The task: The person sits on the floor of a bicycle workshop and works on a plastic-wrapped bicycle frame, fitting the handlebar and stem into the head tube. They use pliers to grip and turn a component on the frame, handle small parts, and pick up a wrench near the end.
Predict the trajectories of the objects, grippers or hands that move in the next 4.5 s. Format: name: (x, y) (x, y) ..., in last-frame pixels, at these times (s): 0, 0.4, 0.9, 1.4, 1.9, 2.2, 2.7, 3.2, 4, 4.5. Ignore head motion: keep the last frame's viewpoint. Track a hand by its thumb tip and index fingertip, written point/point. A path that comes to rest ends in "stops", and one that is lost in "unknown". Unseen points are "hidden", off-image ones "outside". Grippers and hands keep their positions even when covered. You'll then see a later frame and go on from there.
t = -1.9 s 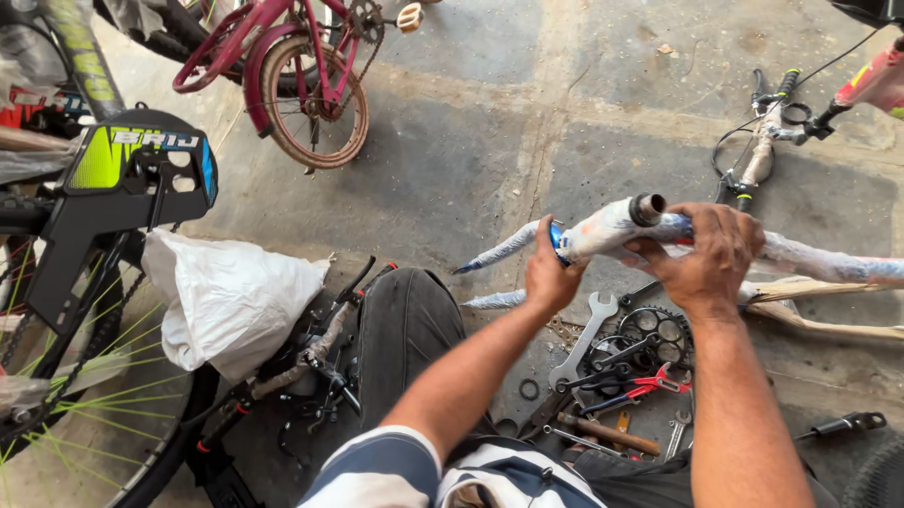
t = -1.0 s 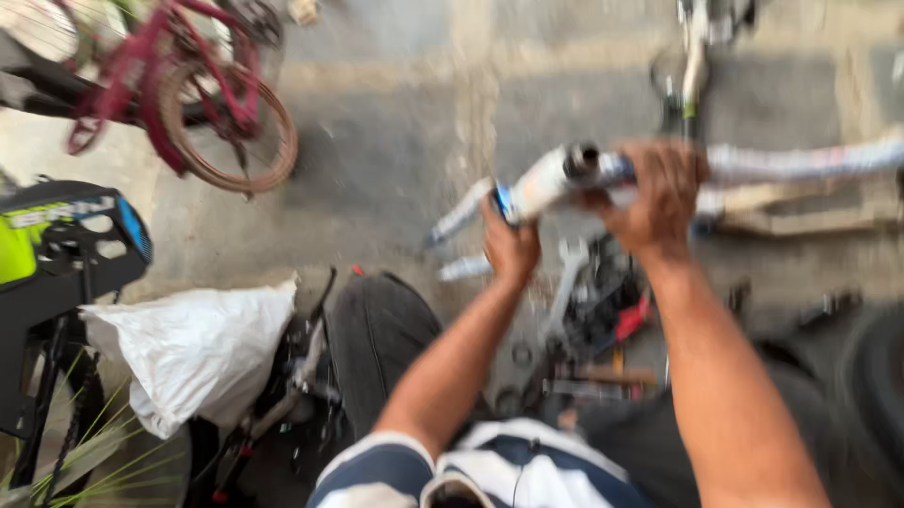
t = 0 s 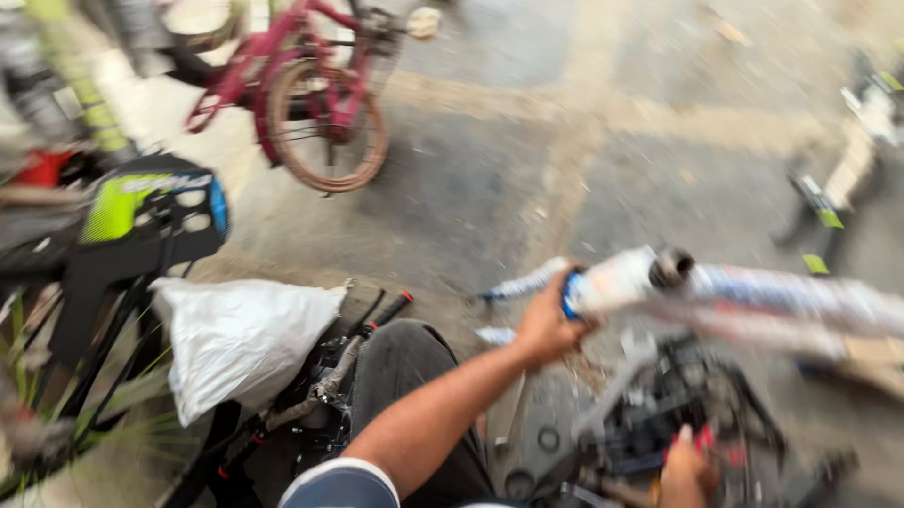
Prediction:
plastic-wrapped bicycle frame: (812, 303) (838, 334) (900, 346) (832, 367) (840, 372) (840, 373) (841, 370) (815, 384) (636, 369) (634, 363)
blue plastic-wrapped bicycle fork: (565, 292) (572, 305) (596, 309) (527, 313) (534, 322) (533, 323) (529, 328) (503, 330) (492, 401) (496, 400)
red pliers with dark grips: (698, 443) (716, 464) (748, 503) (651, 493) (678, 372) (670, 374) (663, 384) (662, 400) (665, 473) (665, 473)
left hand: (599, 323)/(578, 268) (604, 337)/(587, 277) (626, 346)/(606, 282) (562, 343)/(547, 284) (560, 355)/(547, 295) (560, 358)/(546, 299) (557, 356)/(541, 302) (560, 369)/(513, 273) (592, 317)/(563, 301) (596, 316)/(564, 292)
right hand: (692, 421)/(703, 438) (708, 393)/(708, 405) (755, 461)/(732, 440) outside (698, 415)/(758, 375) (692, 416)/(739, 378) (692, 425)/(725, 417) (629, 438)/(646, 427) (552, 437)/(565, 445) (527, 499)/(530, 501)

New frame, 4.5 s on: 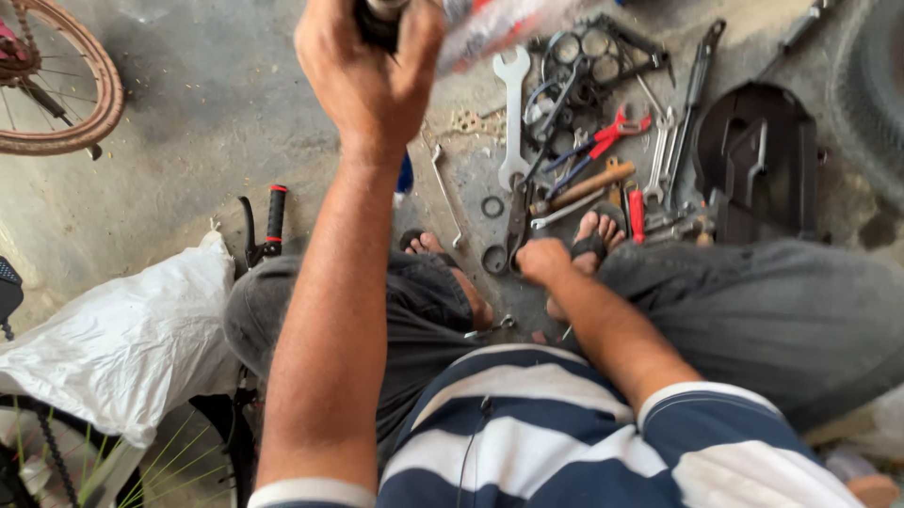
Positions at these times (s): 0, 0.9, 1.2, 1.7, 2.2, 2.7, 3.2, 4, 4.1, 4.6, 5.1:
plastic-wrapped bicycle frame: (494, 21) outside outside outside outside outside outside outside outside outside outside
blue plastic-wrapped bicycle fork: (404, 172) (342, 114) (374, 108) (395, 96) (406, 85) (407, 87) (407, 87) (393, 100) (392, 101) stops
black threaded headset ring: (520, 261) (553, 76) outside outside outside outside outside outside (418, 12) (411, 20) (411, 26)
left hand: outside (477, 14)/outside (499, 7)/outside outside outside outside outside outside outside (503, 5)/outside (502, 7)/outside
right hand: (518, 262)/(522, 263) (579, 100)/(562, 48) outside outside outside outside outside (493, 4)/outside (473, 12)/outside (473, 5)/outside (444, 5)/outside

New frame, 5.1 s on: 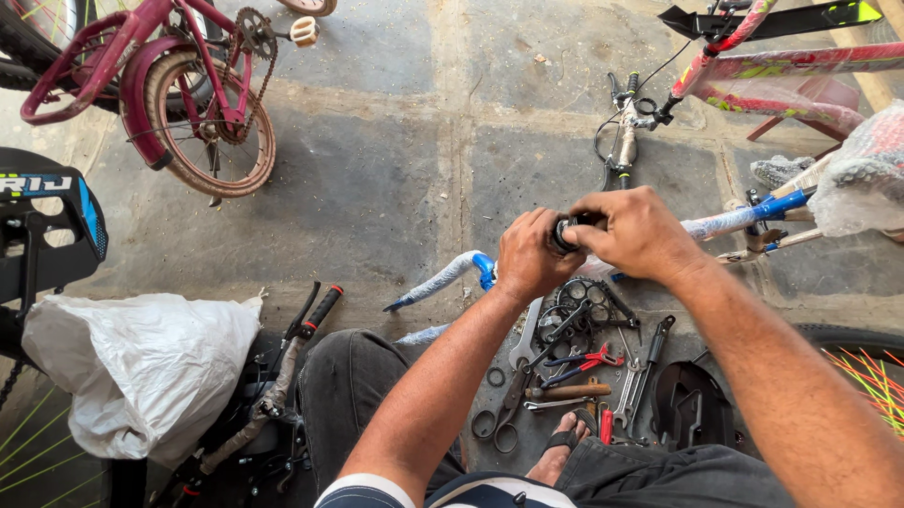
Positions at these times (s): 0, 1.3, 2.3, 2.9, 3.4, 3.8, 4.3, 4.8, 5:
right hand: (564, 231)/(569, 213) (571, 238)/(575, 215) (572, 241)/(565, 218) (575, 210)/(583, 200) (577, 221)/(566, 200) (570, 214)/(582, 188) (574, 212)/(592, 197) (580, 210)/(594, 204) (592, 191)/(594, 175)

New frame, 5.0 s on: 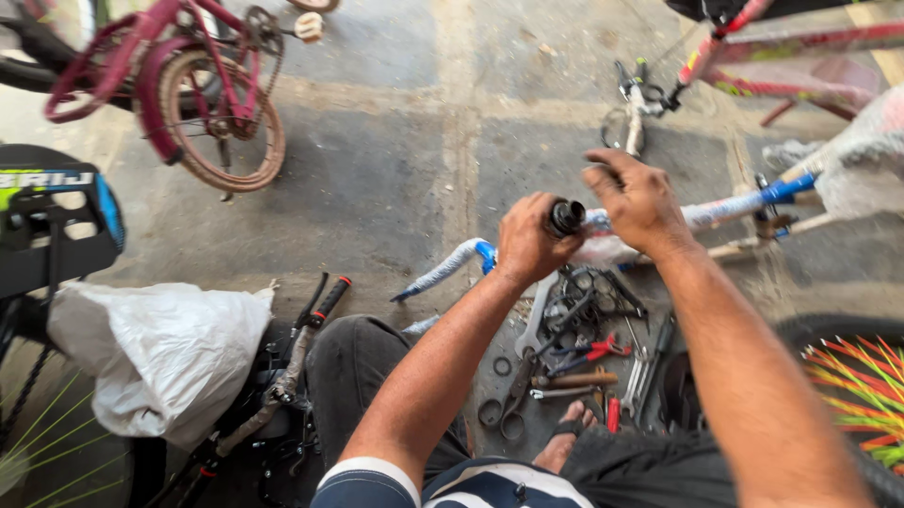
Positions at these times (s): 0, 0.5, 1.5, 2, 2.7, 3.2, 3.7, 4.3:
plastic-wrapped bicycle frame: (699, 216) (693, 215) (691, 214) (686, 215) (680, 215) (653, 220) (646, 218) (674, 214)
blue plastic-wrapped bicycle fork: (483, 253) (489, 299) (480, 295) (481, 296) (487, 290) (435, 276) (450, 267) (463, 262)
black threaded headset ring: (565, 216) hidden hidden (608, 205) (573, 207) stops
large silver open-ended wrench: (535, 315) (535, 315) (535, 315) (535, 315) (535, 315) (536, 308) (536, 303) (616, 326)
left hand: (589, 230)/(562, 208) (602, 217)/(612, 207) (591, 216)/(591, 200) (585, 214)/(573, 204) (583, 228)/(564, 173) (491, 281)/(482, 255) (508, 275)/(495, 249) (533, 265)/(514, 240)
right hand: (593, 176)/(595, 161) (590, 194)/(595, 188) (583, 197)/(586, 199) (578, 194)/(586, 198) (585, 193)/(601, 175) (525, 323)/(529, 318) (513, 313)/(517, 321) (574, 349)/(583, 345)

